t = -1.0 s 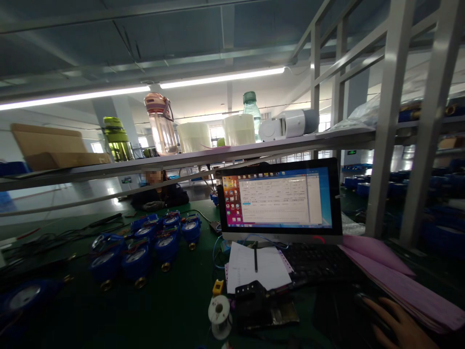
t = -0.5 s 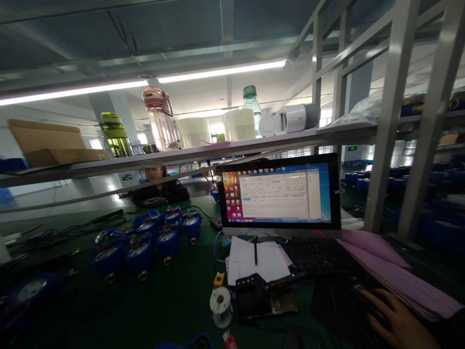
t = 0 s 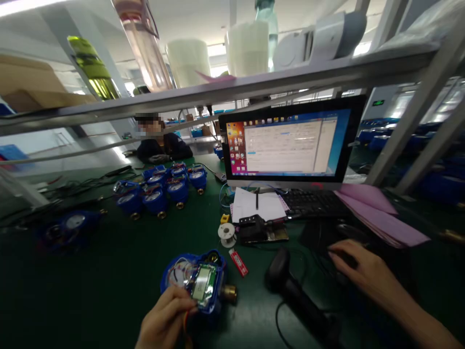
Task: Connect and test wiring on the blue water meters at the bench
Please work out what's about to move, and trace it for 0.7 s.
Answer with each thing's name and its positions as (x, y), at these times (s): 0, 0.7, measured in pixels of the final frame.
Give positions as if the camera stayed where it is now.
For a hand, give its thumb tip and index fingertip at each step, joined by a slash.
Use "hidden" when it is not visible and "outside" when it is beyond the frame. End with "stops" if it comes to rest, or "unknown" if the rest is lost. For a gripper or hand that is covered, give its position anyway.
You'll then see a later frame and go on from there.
black barcode scanner: (296, 294) (268, 298)
right hand: (330, 256)/(327, 251) (279, 327)/(282, 326)

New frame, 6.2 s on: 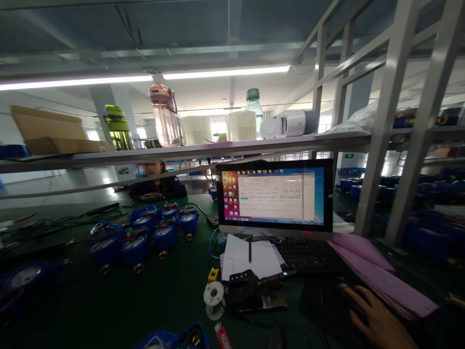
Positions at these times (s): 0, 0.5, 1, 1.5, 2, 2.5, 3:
red lighter: (223, 336) (223, 336) (223, 336) (223, 336) (221, 331) outside outside
right hand: (353, 309)/(345, 288) (375, 302)/(372, 285) unknown

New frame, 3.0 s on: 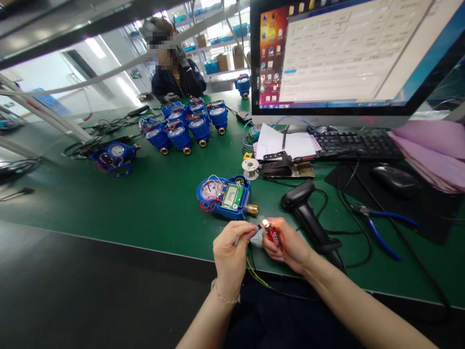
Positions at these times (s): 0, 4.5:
multicolored test cable with connector: (250, 264) (278, 212)
red lighter: (272, 234) (256, 197)
blue-handled cutting pliers: (381, 224) (317, 200)
left hand: (253, 230)/(257, 230) (215, 210)/(208, 191)
right hand: (267, 217)/(276, 249) (316, 205)/(305, 189)

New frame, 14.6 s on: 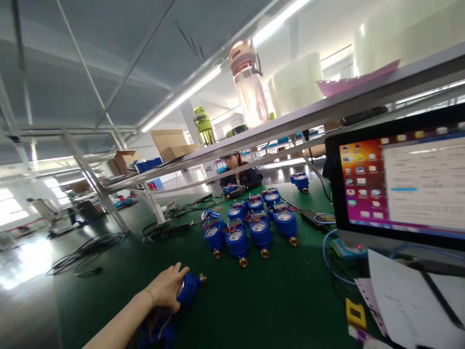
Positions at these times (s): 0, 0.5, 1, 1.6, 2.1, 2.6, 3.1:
blue water meter: (174, 302) outside outside hidden hidden hidden hidden
left hand: (175, 313)/(189, 270) (211, 348)/outside outside outside outside outside unknown

